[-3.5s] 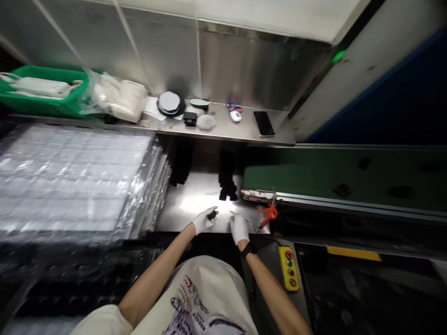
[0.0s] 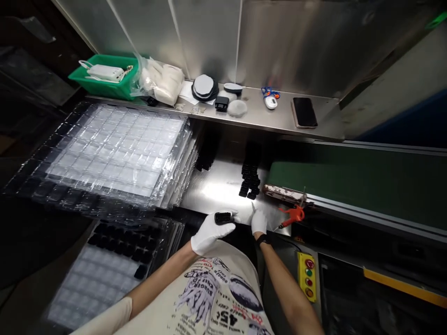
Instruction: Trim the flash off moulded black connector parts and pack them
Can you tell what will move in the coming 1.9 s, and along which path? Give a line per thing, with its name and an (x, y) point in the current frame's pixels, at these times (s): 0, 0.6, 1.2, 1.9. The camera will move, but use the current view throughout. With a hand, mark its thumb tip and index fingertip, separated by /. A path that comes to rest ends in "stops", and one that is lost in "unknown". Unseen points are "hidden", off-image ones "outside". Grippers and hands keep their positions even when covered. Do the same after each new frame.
black connector part: (223, 219) (223, 243) (221, 244) (229, 236)
thin trimming knife: (254, 208) (242, 247) (237, 249) (241, 240)
left hand: (236, 224)/(237, 212) (229, 265)/(231, 243) (223, 276)/(233, 249) (238, 253)/(237, 238)
right hand: (252, 210)/(254, 212) (230, 242)/(246, 248) (222, 250)/(242, 258) (235, 236)/(246, 249)

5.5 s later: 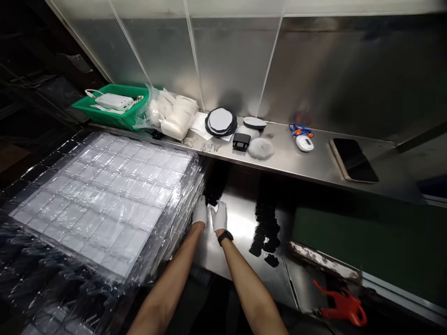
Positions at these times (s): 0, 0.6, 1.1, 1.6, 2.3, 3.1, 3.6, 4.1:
black connector part: hidden (202, 225) (215, 260) outside outside outside outside outside
black connector part: (214, 202) (208, 205) (238, 268) outside outside outside outside outside
right hand: (209, 206)/(214, 202) (209, 208)/(208, 203) (226, 258)/(229, 254) outside unknown

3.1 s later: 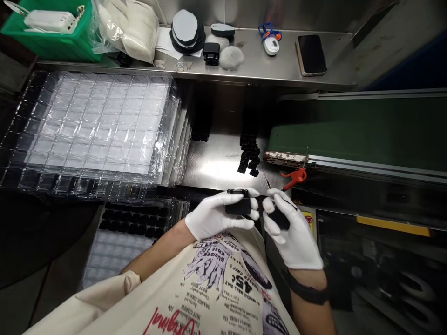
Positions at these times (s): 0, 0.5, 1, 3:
black connector part: (277, 216) (274, 214) (270, 209) (256, 200)
left hand: (243, 195)/(257, 195) (238, 179)/(255, 195) (231, 170)/(255, 192) (243, 202)/(245, 182)
right hand: (276, 196)/(269, 193) (273, 191)/(264, 200) (272, 187)/(261, 200) (260, 196)/(253, 192)

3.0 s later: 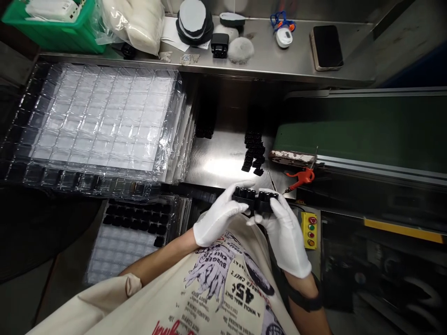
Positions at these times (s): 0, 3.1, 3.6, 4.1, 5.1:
black connector part: (244, 198) (265, 213) (278, 251) (300, 269) (243, 220)
black connector part: (265, 202) (266, 203) (280, 243) (310, 273) (246, 221)
orange air blow gun: (303, 178) (302, 177) (320, 175) (307, 201) (279, 257)
left hand: (251, 203)/(253, 183) (270, 210)/(275, 195) (267, 241)/(279, 233) (310, 275)/(289, 248) (248, 221)/(243, 220)
right hand: (270, 197)/(261, 193) (298, 184)/(304, 182) (308, 174)/(305, 182) unknown

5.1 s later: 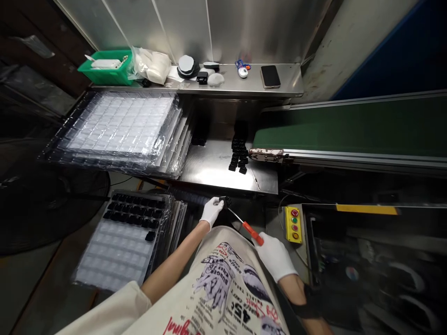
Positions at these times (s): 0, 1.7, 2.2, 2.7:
black connector part: (223, 201) (212, 209) (213, 211) (216, 213)
black connector part: (226, 202) (214, 210) (216, 210) (219, 214)
orange air blow gun: (253, 233) (239, 232) (236, 236) (242, 231)
left hand: (226, 200)/(223, 202) (212, 204)/(210, 208) (214, 207)/(214, 211) (217, 209)/(216, 212)
right hand: (257, 240)/(259, 247) (244, 239)/(246, 241) (245, 240)/(246, 243) (250, 237)/(251, 239)

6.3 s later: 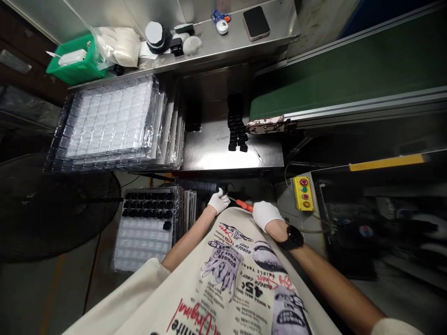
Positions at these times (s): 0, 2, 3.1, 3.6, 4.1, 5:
black connector part: (223, 191) (223, 195) (219, 190) (222, 182) (212, 148) (189, 135)
black connector part: (226, 190) (227, 195) (221, 187) (221, 178) (213, 142) (215, 135)
orange air blow gun: (244, 206) hidden (247, 204) (287, 148) (275, 138) (220, 97)
left hand: (222, 186)/(225, 191) (226, 194)/(223, 195) (224, 194)/(221, 192) (223, 181)/(220, 183) (210, 146)/(211, 154) (199, 124)/(203, 129)

